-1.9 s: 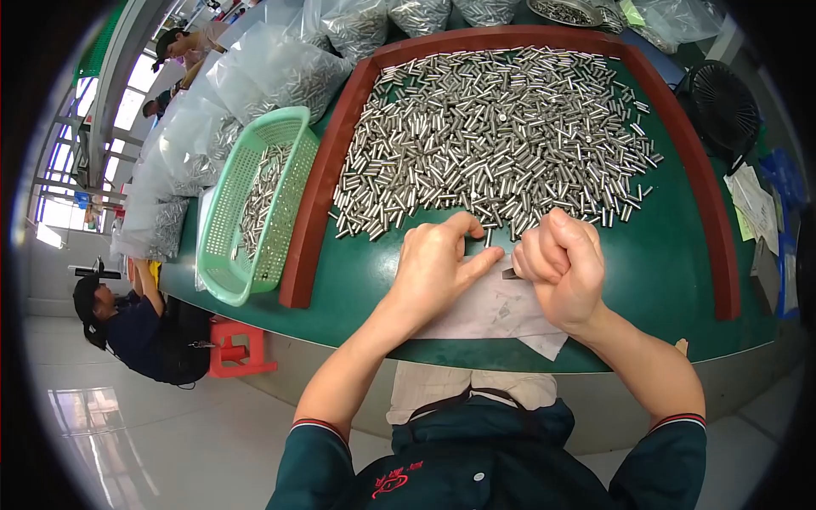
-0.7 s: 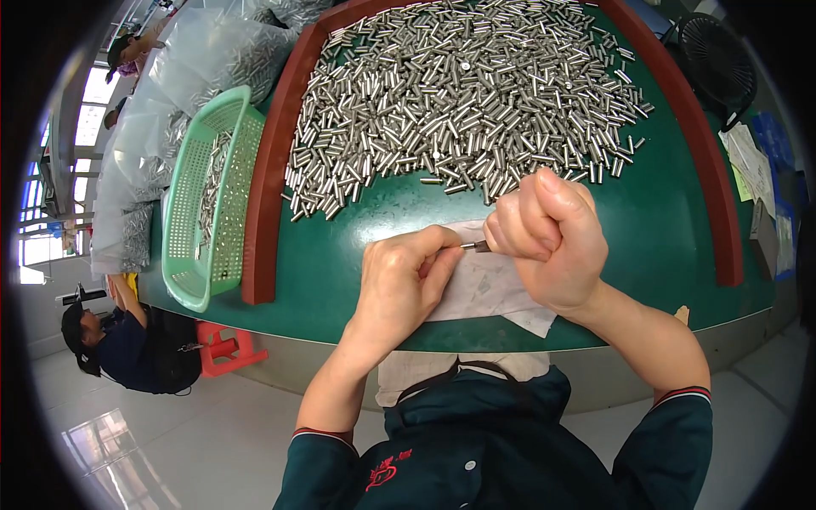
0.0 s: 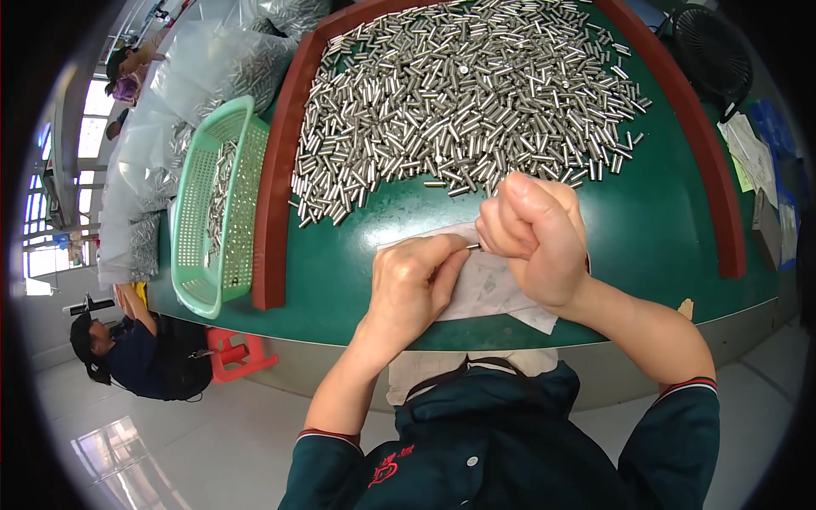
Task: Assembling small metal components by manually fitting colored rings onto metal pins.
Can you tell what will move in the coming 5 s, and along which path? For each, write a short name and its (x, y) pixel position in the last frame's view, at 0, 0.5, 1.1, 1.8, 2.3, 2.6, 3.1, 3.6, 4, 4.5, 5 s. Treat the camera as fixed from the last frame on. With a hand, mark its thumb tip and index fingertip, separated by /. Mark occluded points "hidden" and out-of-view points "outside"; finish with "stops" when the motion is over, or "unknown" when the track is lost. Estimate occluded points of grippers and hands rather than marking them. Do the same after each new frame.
small metal pin: (473, 246) (378, 221) hidden hidden hidden hidden hidden hidden hidden hidden hidden
small metal pin: (435, 185) (435, 185) (435, 187) (469, 241) (473, 244) (473, 244) (473, 244) (448, 231) (411, 217) hidden hidden
left hand: (457, 254)/(455, 252) (368, 228)/(369, 236) (433, 196)/(421, 191) (459, 260)/(444, 241) (457, 252)/(455, 244) unknown
right hand: (508, 179)/(537, 240) (536, 170)/(554, 234) stops

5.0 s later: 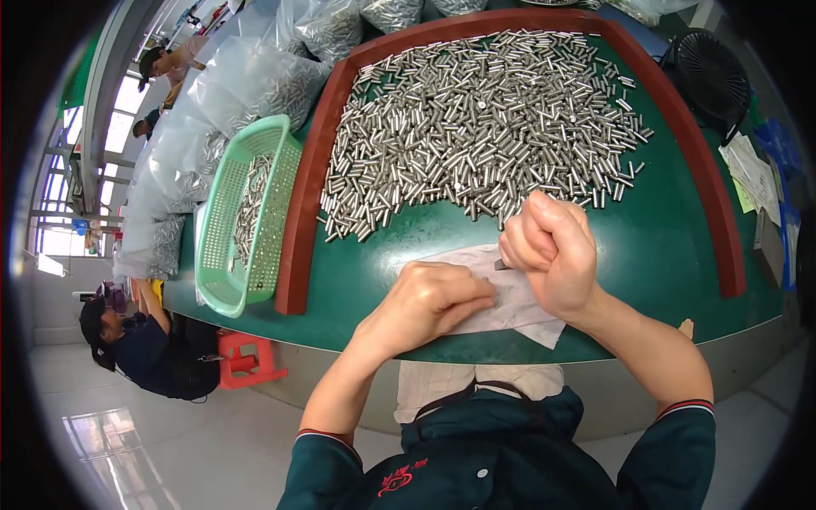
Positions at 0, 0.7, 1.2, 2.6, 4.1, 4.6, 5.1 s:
small hand tool with dark metal tip: (501, 265) (490, 278) (489, 277) (503, 275) hidden (502, 270) (500, 271)
small metal pin: hidden (480, 282) (482, 282) (444, 247) hidden hidden hidden
left hand: (483, 302)/(482, 291) (471, 289)/(466, 283) (472, 287)/(466, 283) (429, 244)/(448, 239) (463, 229)/(466, 220) (464, 271)/(463, 261) (468, 280)/(462, 276)

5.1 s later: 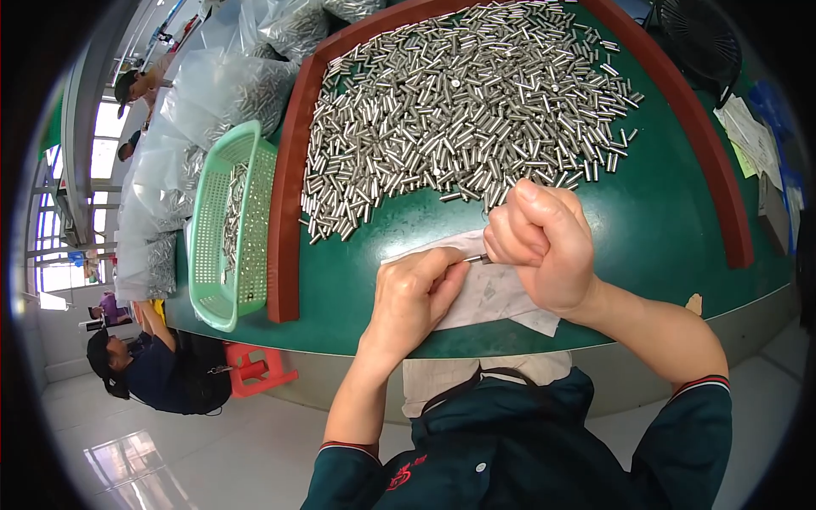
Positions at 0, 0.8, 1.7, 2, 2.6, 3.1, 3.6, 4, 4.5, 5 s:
small hand tool with dark metal tip: (487, 259) (482, 257) (486, 256) (484, 256) (488, 254) (485, 260) (482, 259) (482, 265) (508, 262) (493, 259)
small metal pin: (473, 259) (475, 257) (422, 235) hidden hidden hidden hidden hidden hidden hidden
small metal pin: hidden hidden hidden hidden (471, 261) (475, 259) (476, 259) (474, 258) (460, 250) (430, 236)
left hand: (458, 269)/(452, 265) (460, 268)/(455, 266) (408, 237)/(422, 225) (430, 206)/(428, 213) (457, 270)/(452, 265) (458, 268)/(451, 265) (458, 268)/(451, 265) (457, 266)/(456, 261) (451, 257)/(444, 261) (417, 238)/(427, 224)
right hand: (519, 182)/(547, 246) (504, 193)/(532, 253) (526, 176)/(547, 237) (525, 172)/(546, 236) (532, 169)/(554, 235) (523, 181)/(547, 244) (519, 182)/(544, 245) (491, 199)/(522, 255) (527, 175)/(552, 240) (536, 175)/(556, 237)

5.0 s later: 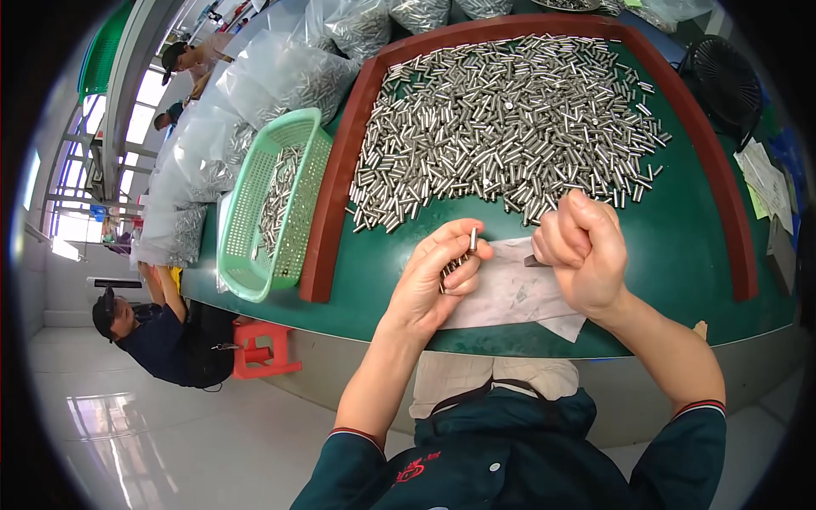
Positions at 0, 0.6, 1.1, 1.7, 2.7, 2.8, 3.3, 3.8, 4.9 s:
small hand tool with dark metal tip: (530, 261) (528, 259) (537, 255) (545, 253) hidden hidden hidden hidden (537, 253)
left hand: (462, 238)/(472, 227) (285, 211)/(306, 206) (331, 192)/(321, 184) (511, 230)/(506, 223) (521, 7)/(514, 11) outside outside (494, 133)/(492, 122) (503, 265)/(502, 262)
right hand: (574, 194)/(585, 250) (571, 190)/(587, 248) (588, 183)/(600, 246) (581, 180)/(595, 240) (532, 251)/(550, 286) (523, 262)/(546, 291) (531, 255)/(553, 287) (569, 179)/(586, 234) (575, 188)/(589, 245)

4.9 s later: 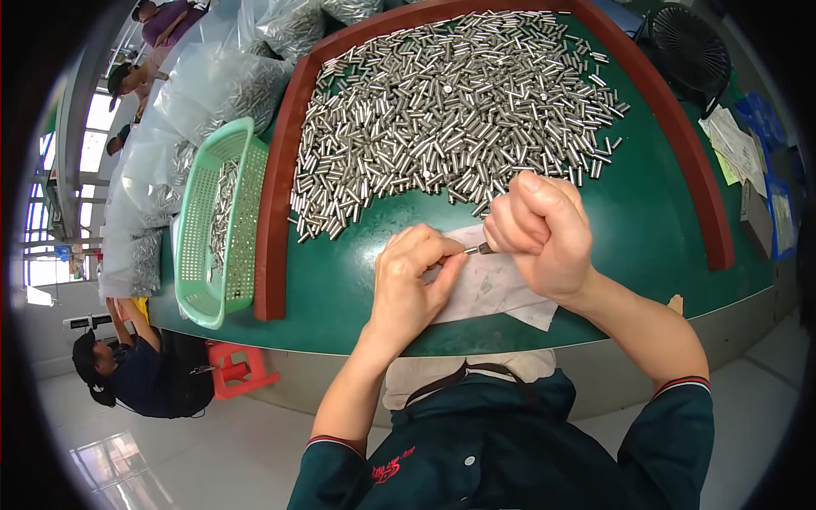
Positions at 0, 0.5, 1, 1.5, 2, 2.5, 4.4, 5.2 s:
small metal pin: (471, 251) (468, 251) (470, 250) (473, 253) (443, 242) (412, 229) hidden hidden
left hand: (456, 260)/(453, 257) (455, 261)/(452, 258) (454, 260)/(452, 256) (458, 261)/(455, 259) (430, 247)/(429, 236) (398, 228)/(420, 216) (452, 258)/(452, 251) (445, 257)/(444, 253)

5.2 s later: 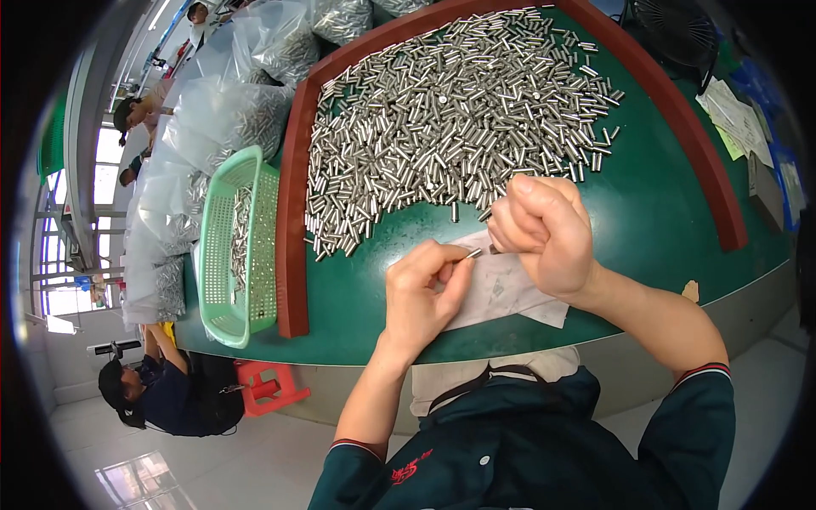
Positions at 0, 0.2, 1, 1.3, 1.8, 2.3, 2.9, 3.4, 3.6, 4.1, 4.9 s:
small metal pin: (474, 254) (446, 256) (413, 237) (411, 239) hidden hidden hidden hidden hidden hidden hidden
small metal pin: (455, 212) (455, 212) (455, 212) (455, 212) (455, 212) (481, 254) (481, 255) (482, 254) (483, 252) (427, 246) hidden
left hand: (459, 264)/(458, 260) (440, 263)/(430, 251) (396, 235)/(410, 231) (393, 236)/(403, 237) (453, 227)/(437, 226) (466, 263)/(459, 261) (466, 263)/(459, 264) (467, 263)/(461, 264) (467, 261)/(462, 263) (415, 247)/(416, 239) (448, 210)/(442, 197)

